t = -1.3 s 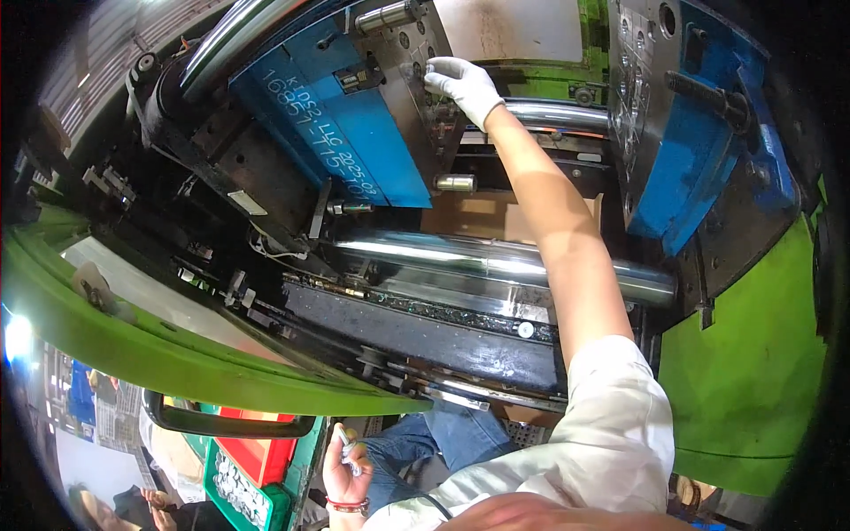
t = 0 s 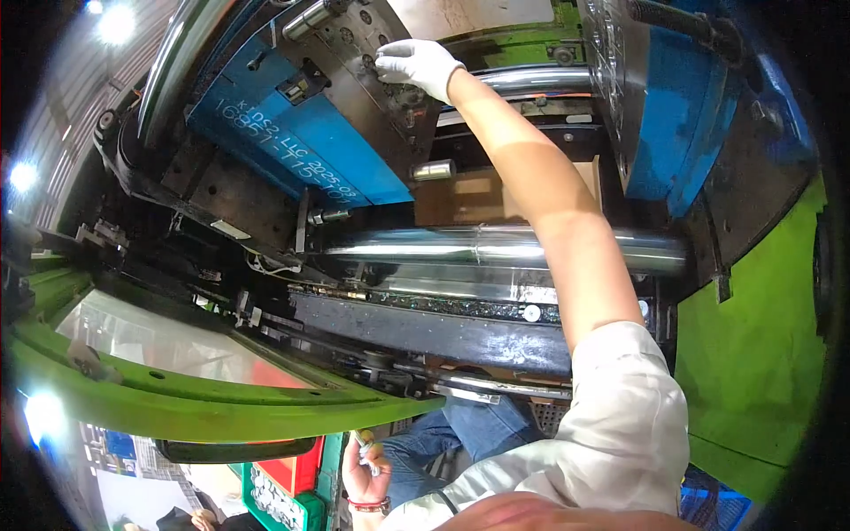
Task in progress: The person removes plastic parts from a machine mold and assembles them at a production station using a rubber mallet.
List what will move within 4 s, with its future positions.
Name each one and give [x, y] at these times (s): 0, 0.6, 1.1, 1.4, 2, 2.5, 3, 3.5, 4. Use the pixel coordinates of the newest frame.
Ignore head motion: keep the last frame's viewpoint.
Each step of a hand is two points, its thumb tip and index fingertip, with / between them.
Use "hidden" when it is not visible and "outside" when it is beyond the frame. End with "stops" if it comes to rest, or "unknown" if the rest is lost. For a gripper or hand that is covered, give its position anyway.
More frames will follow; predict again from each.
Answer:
bunch of small gray plastic parts: [369, 458] [374, 457] [362, 472] [390, 443] [336, 515] outside outside outside outside
round gray plastic part: [372, 64] [366, 61] [343, 145] [325, 247] [327, 519] [284, 478] [259, 474] [270, 444] [271, 423]
left hand: [349, 439]/[358, 434] [354, 438]/[362, 432] [371, 474]/[374, 459] [380, 457]/[374, 418] [323, 511]/[320, 488] outside unknown
right hand: [377, 61]/[375, 55] [367, 66]/[373, 54] [386, 57]/[377, 40] [380, 355]/[340, 326] [353, 526]/[302, 503] [318, 474]/[258, 465] [281, 475]/[235, 448] [284, 445]/[248, 415] [286, 424]/[253, 392]

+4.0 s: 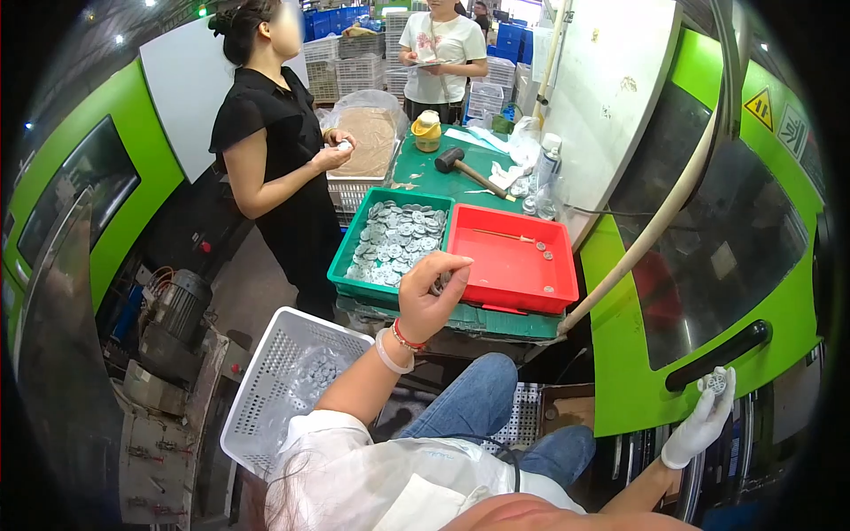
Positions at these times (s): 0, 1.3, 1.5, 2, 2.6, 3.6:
bunch of small gray plastic parts: [440, 281] [487, 262] [483, 290] hidden hidden [541, 377]
round gray plastic part: [715, 382] [693, 378] [691, 375] [703, 385] hidden [566, 379]
left hand: [465, 271]/[465, 263] [510, 252]/[511, 219] [508, 275]/[517, 267] [514, 376]/[518, 371] [530, 407]/[541, 385] [555, 392]/[573, 364]
right hand: [713, 392]/[728, 369] [682, 388]/[703, 362] [680, 385]/[701, 363] [701, 401]/[718, 379] [533, 394]/[529, 387] [575, 386]/[561, 372]

